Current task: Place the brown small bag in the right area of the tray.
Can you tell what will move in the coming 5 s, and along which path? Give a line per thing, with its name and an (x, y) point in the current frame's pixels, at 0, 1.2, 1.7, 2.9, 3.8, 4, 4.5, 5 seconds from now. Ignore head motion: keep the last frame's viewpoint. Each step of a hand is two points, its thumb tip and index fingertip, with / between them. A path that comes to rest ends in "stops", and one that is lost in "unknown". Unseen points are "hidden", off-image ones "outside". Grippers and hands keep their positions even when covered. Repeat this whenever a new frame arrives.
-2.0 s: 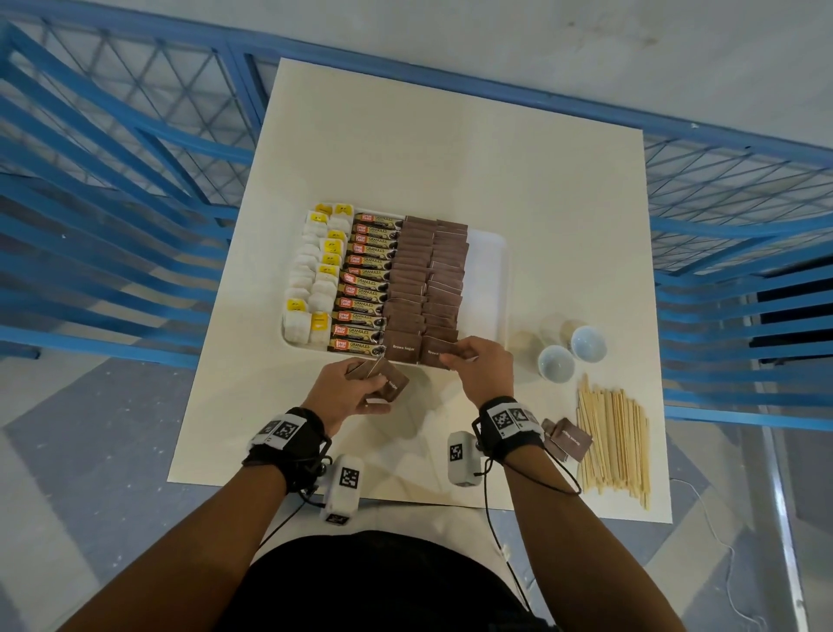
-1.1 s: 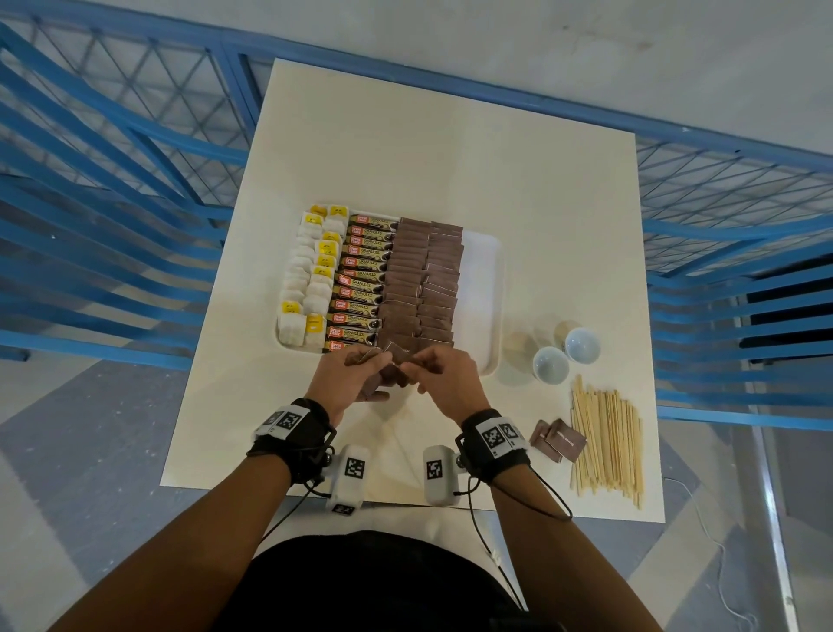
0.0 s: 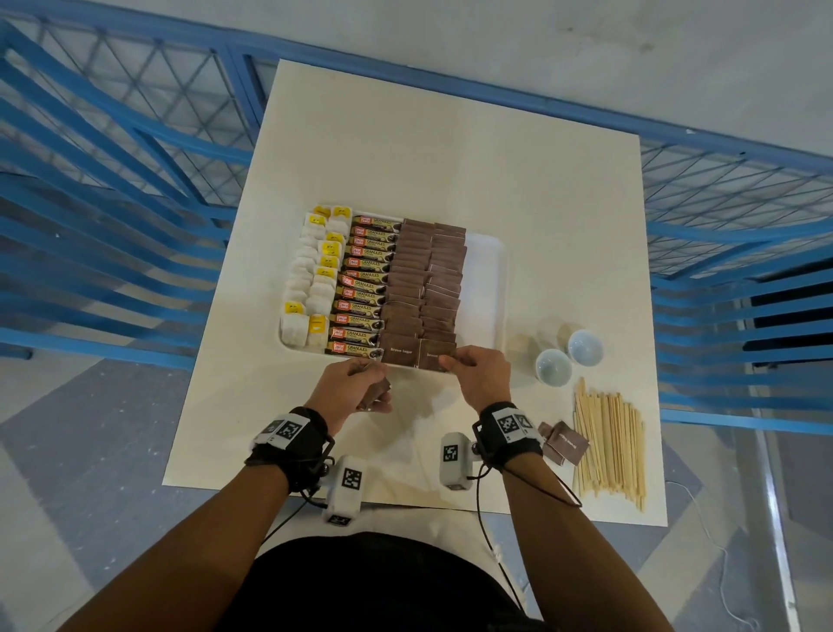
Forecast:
brown sugar sachet: hidden (382, 362) (397, 367) (432, 347) (437, 354) stops
brown sugar sachet: (375, 390) (382, 390) (374, 388) (357, 372) (364, 371) (364, 371) (377, 363) (392, 339)
left hand: (380, 374)/(386, 376) (397, 372)/(393, 367) (381, 361)/(383, 365) (351, 377)/(365, 367) (357, 379)/(373, 372) (366, 375)/(372, 369) (384, 357)/(382, 357) (379, 344)/(381, 343)
right hand: (441, 357)/(444, 360) (400, 360)/(401, 361) (397, 374)/(406, 372) (426, 338)/(430, 334) (440, 356)/(456, 332) (442, 354)/(458, 333) (391, 347)/(393, 347) (408, 334)/(410, 339)

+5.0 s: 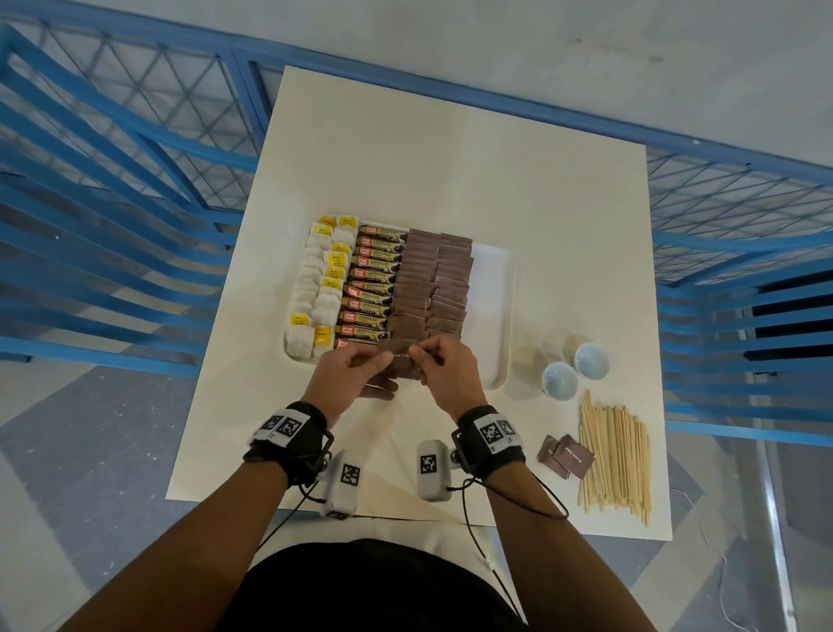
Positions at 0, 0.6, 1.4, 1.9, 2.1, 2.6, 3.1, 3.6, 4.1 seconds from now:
brown sugar sachet: (398, 352) (412, 326) (410, 333) (408, 332) (408, 332) (408, 332) (408, 332) (408, 332) hidden
small stack of brown sachets: (566, 456) (566, 456) (566, 456) (566, 456) (565, 455) (563, 454) (557, 434) (447, 362) (389, 334)
left hand: (386, 358)/(387, 357) (367, 362)/(373, 361) (368, 360)/(374, 362) (449, 387)/(454, 387) (508, 430)/(511, 429) (553, 460)/(552, 434) (534, 437)/(531, 429) (447, 374)/(446, 361) (395, 339)/(393, 333)
right hand: (415, 347)/(417, 352) (426, 329)/(426, 330) (415, 335)/(423, 331) (487, 380)/(485, 378) (550, 433)/(546, 428) (579, 468)/(582, 452) (578, 437)/(579, 415) (468, 368)/(477, 365) (412, 332)/(417, 340)

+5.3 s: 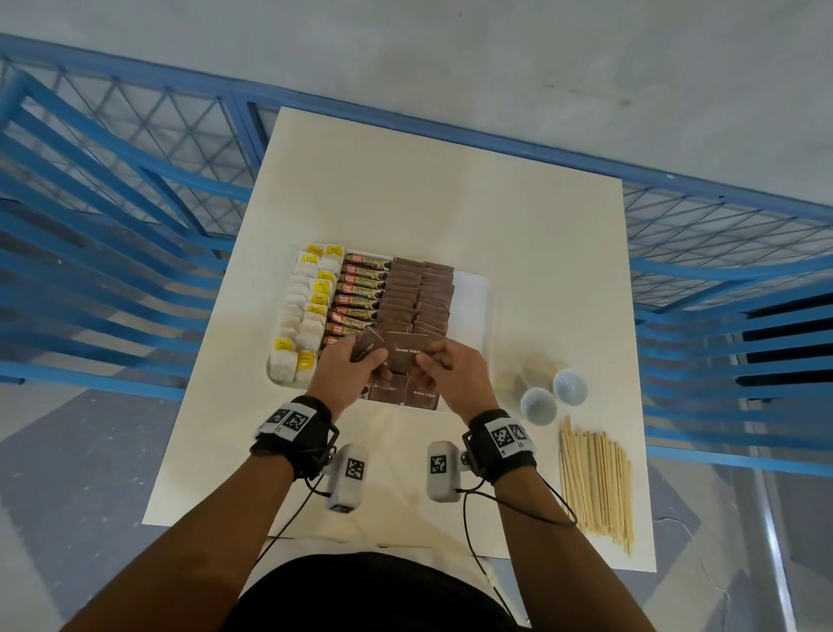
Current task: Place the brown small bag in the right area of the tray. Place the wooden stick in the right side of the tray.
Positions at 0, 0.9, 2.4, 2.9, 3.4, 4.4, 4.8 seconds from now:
small stack of brown sachets: (391, 349) (366, 355) (409, 344) (393, 354) (391, 334) stops
left hand: (381, 354)/(382, 354) (365, 356)/(372, 354) (400, 353)/(393, 355) (385, 359)/(373, 369) (355, 346)/(351, 359) (380, 361)/(379, 364) (455, 437)/(454, 439)
right hand: (422, 357)/(423, 356) (434, 367)/(442, 371) (423, 350)/(424, 353) (409, 361)/(416, 364) (393, 336)/(400, 336) (427, 379)/(427, 377) (497, 462)/(496, 460)

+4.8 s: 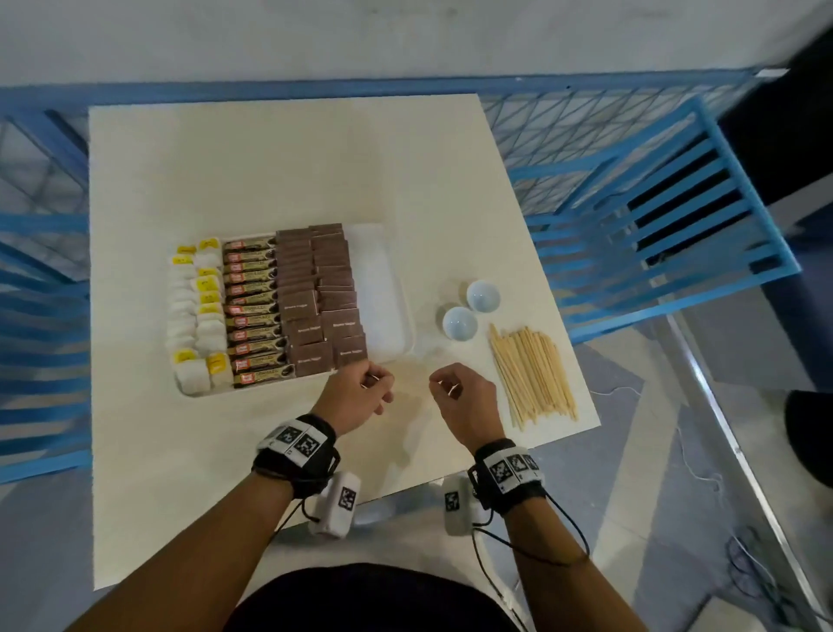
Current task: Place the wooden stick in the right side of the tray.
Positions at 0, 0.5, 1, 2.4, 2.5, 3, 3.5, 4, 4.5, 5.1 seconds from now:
bundle of wooden sticks: (531, 374) (525, 366) (526, 358) (550, 335) (548, 343) (541, 372) (534, 357) (530, 344) (522, 348) (562, 302)
left hand: (389, 377)/(389, 380) (500, 375)/(499, 373) (525, 369)/(515, 359) (572, 296)/(570, 326) (572, 300)/(566, 329) (526, 333)/(530, 342) (513, 337)/(512, 342) (515, 312)/(531, 314) (509, 313)/(528, 309) (523, 346)/(533, 342)
right hand: (435, 386)/(433, 383) (524, 373)/(550, 357) (531, 369)/(538, 357) (521, 343)/(515, 342) (525, 346)/(512, 345) (539, 369)/(564, 367) (539, 373)/(545, 380) (519, 351)/(519, 339) (517, 346)/(520, 347) (550, 304)/(536, 324)

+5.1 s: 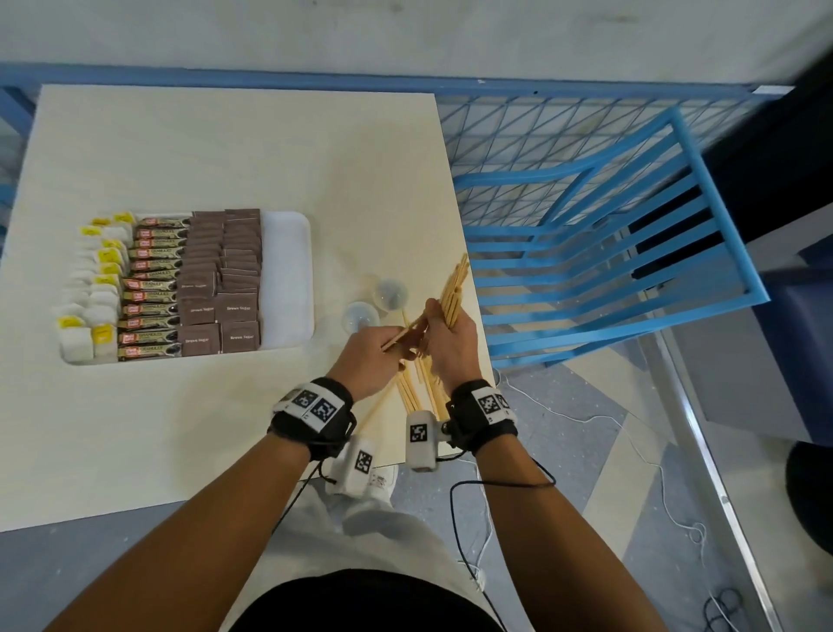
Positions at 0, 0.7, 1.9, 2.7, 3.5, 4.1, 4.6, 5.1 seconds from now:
bundle of wooden sticks: (450, 302) (393, 331) (263, 285) (297, 281) (291, 282) stops
left hand: (404, 346)/(418, 343) (414, 254)/(429, 290) (234, 223)/(268, 236) (275, 243)/(276, 245) (271, 261)/(274, 265) (280, 314)/(266, 285) (292, 301)/(271, 277) (308, 311)/(315, 305)
right hand: (434, 303)/(422, 324) (370, 330)/(375, 341) (237, 267)/(228, 286) (278, 270)/(289, 278) (294, 277)/(296, 279) (283, 323)/(291, 284) (298, 310)/(293, 279) (335, 289)/(329, 284)

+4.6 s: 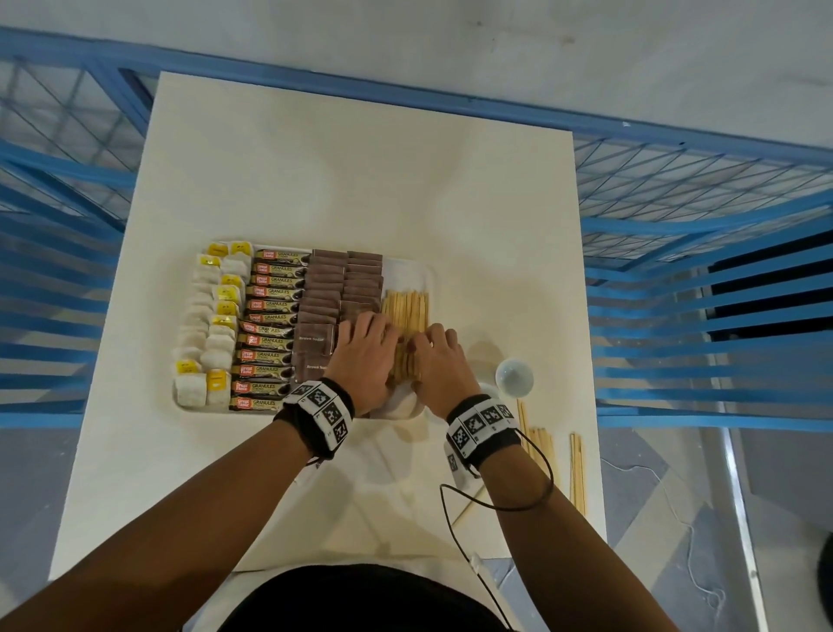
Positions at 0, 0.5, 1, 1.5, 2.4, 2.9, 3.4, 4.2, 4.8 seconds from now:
bundle of wooden sticks: (541, 451) (541, 451) (541, 451) (541, 463) (539, 458) (540, 452) (542, 445) (602, 463) (547, 445)
left hand: (420, 381)/(393, 341) (444, 403)/(450, 395) (499, 491)/(483, 476) (507, 465)/(514, 480) (531, 437)/(513, 434) (538, 437)/(550, 431) (559, 413)/(554, 440) (539, 404)/(552, 431) (526, 459)/(547, 469)
right hand: (415, 380)/(413, 344) (479, 388)/(473, 382) (580, 488)/(592, 473) (547, 469)/(561, 465) (563, 501)/(544, 481) (539, 477)/(530, 468) (522, 457)/(525, 434) (575, 440)/(583, 485) (536, 453)/(525, 477)

